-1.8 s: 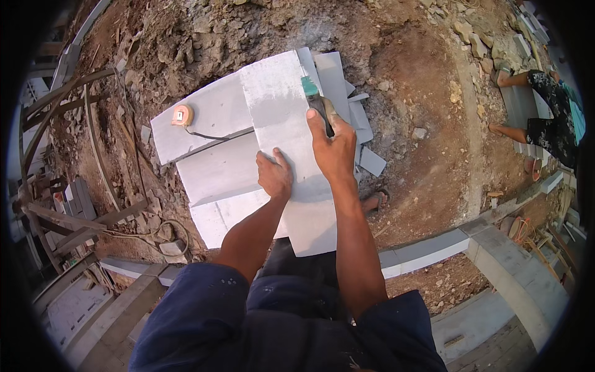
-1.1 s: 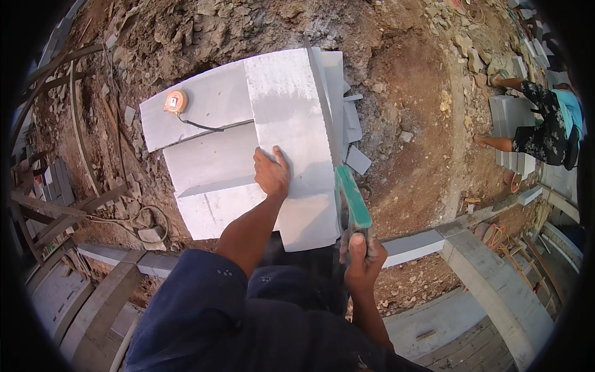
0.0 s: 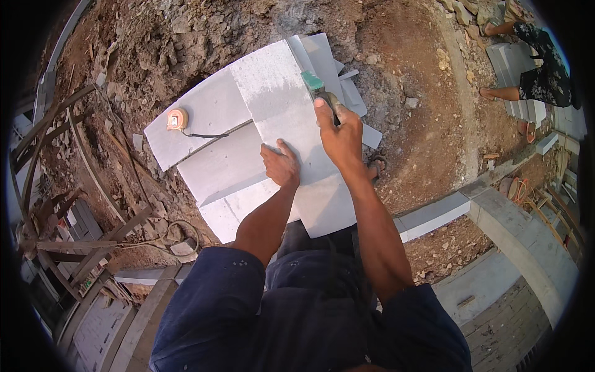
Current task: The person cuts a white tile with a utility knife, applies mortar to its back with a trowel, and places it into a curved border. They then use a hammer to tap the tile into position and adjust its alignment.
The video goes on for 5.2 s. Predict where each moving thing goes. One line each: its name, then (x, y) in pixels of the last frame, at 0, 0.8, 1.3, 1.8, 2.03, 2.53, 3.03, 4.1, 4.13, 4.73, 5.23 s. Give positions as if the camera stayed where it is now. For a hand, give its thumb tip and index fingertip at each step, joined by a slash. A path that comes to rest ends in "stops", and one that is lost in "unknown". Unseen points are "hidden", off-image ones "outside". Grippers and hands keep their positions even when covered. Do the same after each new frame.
hand saw with green handle: (311, 81) (312, 69) (314, 84) (318, 114) (320, 97) (311, 71) (307, 69) (343, 166) (336, 139) (312, 87) (322, 123)
left hand: (280, 153)/(265, 158) (286, 136)/(271, 141) (284, 140)/(269, 146) (280, 143)/(265, 149) (286, 138)/(270, 144) (288, 145)/(272, 150) (284, 143)/(268, 149) (277, 149)/(260, 155) (279, 148)/(262, 153) (283, 146)/(265, 151) (282, 142)/(267, 149)
right hand: (316, 107)/(322, 107) (323, 84)/(323, 101) (323, 113)/(327, 123) (339, 142)/(339, 155) (347, 130)/(344, 147) (325, 99)/(332, 118) (329, 113)/(335, 128) (340, 162)/(345, 159) (338, 145)/(342, 149) (336, 119)/(339, 121) (345, 147)/(350, 160)

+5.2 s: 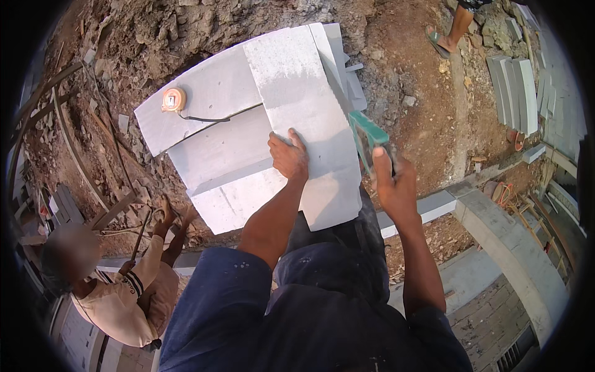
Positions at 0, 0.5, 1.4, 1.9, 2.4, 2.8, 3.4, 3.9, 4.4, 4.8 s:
hand saw with green handle: (357, 121) (371, 165) (354, 124) (344, 103) (360, 137) (353, 92) (353, 98) (347, 100) (345, 97) (353, 120)
left hand: (296, 130)/(278, 135) (294, 130)/(275, 135) (286, 115)/(262, 119) (278, 64)/(247, 67) (279, 68)/(250, 71) (283, 73)/(253, 74) (283, 72)/(253, 74) (281, 77)/(253, 80) (284, 76)/(257, 78) (282, 73)/(252, 77)
right hand: (379, 151)/(377, 162) (388, 195)/(382, 202) (353, 107)/(351, 103) (346, 130)/(350, 125) (358, 173)/(376, 153) (356, 141)/(369, 135) (355, 133)/(360, 120) (359, 149)/(360, 147) (358, 132)/(357, 140) (374, 166)/(368, 174)

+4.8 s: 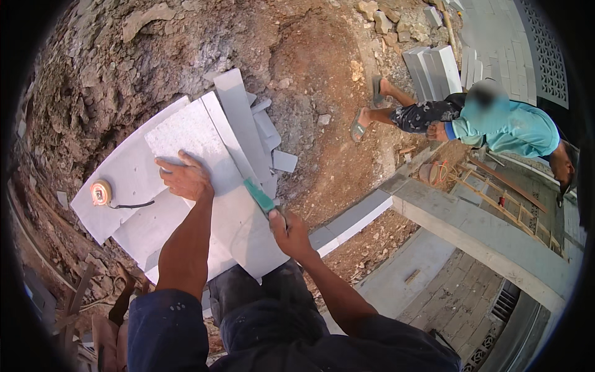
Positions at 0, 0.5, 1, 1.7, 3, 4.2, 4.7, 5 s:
hand saw with green handle: (250, 187) (249, 177) (247, 175) (285, 232) (292, 235) (311, 274) (305, 275) (277, 240)
right hand: (280, 227)/(279, 230) (268, 205)/(270, 216) (276, 207)/(277, 224) (310, 251)/(300, 257) (326, 260)/(316, 265) (328, 289)/(319, 284) (322, 288)/(314, 279) (296, 264)/(292, 262)

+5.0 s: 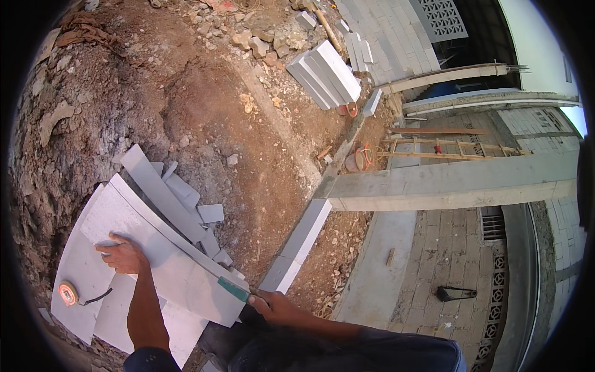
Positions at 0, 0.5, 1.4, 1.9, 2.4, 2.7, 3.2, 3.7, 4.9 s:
hand saw with green handle: (224, 284) (257, 301) (272, 302) (267, 297) (283, 304) (243, 285) (285, 307) (232, 279) (276, 301)
right hand: (248, 298)/(249, 298) (284, 316)/(276, 310) (308, 321)/(301, 317) (302, 310)/(294, 307) (321, 319)/(315, 319) (272, 301)/(274, 300) (315, 318)/(309, 317) (262, 300)/(254, 293) (301, 313)/(298, 298)

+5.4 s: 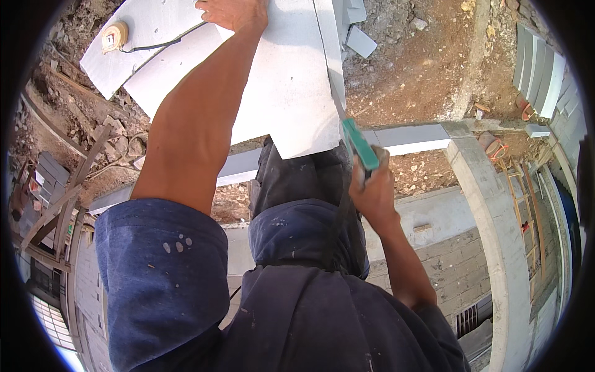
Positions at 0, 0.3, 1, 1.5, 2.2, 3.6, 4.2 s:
hand saw with green handle: (349, 126) (367, 200) (337, 127) (332, 100) (358, 183) (339, 133) (361, 162)
left hand: outside outside outside outside outside outside (287, 53)/(253, 48)
right hand: (359, 177)/(370, 162) (369, 230)/(379, 215) (340, 184)/(345, 160) (348, 149)/(345, 144) (375, 232)/(367, 218) (352, 169)/(345, 172) (350, 140)/(351, 139)

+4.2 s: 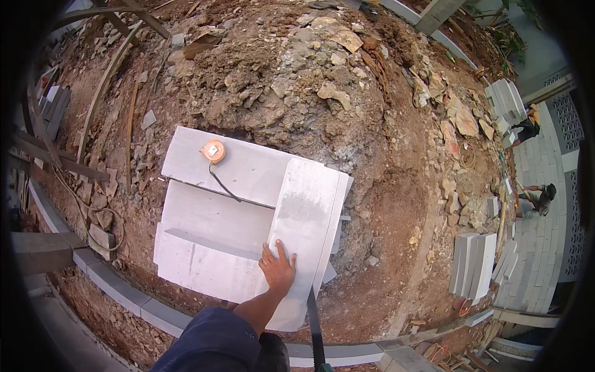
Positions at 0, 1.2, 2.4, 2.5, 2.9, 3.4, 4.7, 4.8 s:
hand saw with green handle: (317, 342) (313, 334) (307, 313) (304, 358) (302, 342) (308, 360) (307, 371) outside
left hand: (293, 254)/(276, 239) (295, 257)/(279, 243) (284, 245)/(264, 230) stops
right hand: (314, 324)/(311, 326) (318, 326)/(311, 329) (306, 343)/(302, 347) outside outside/(301, 371) outside outside outside

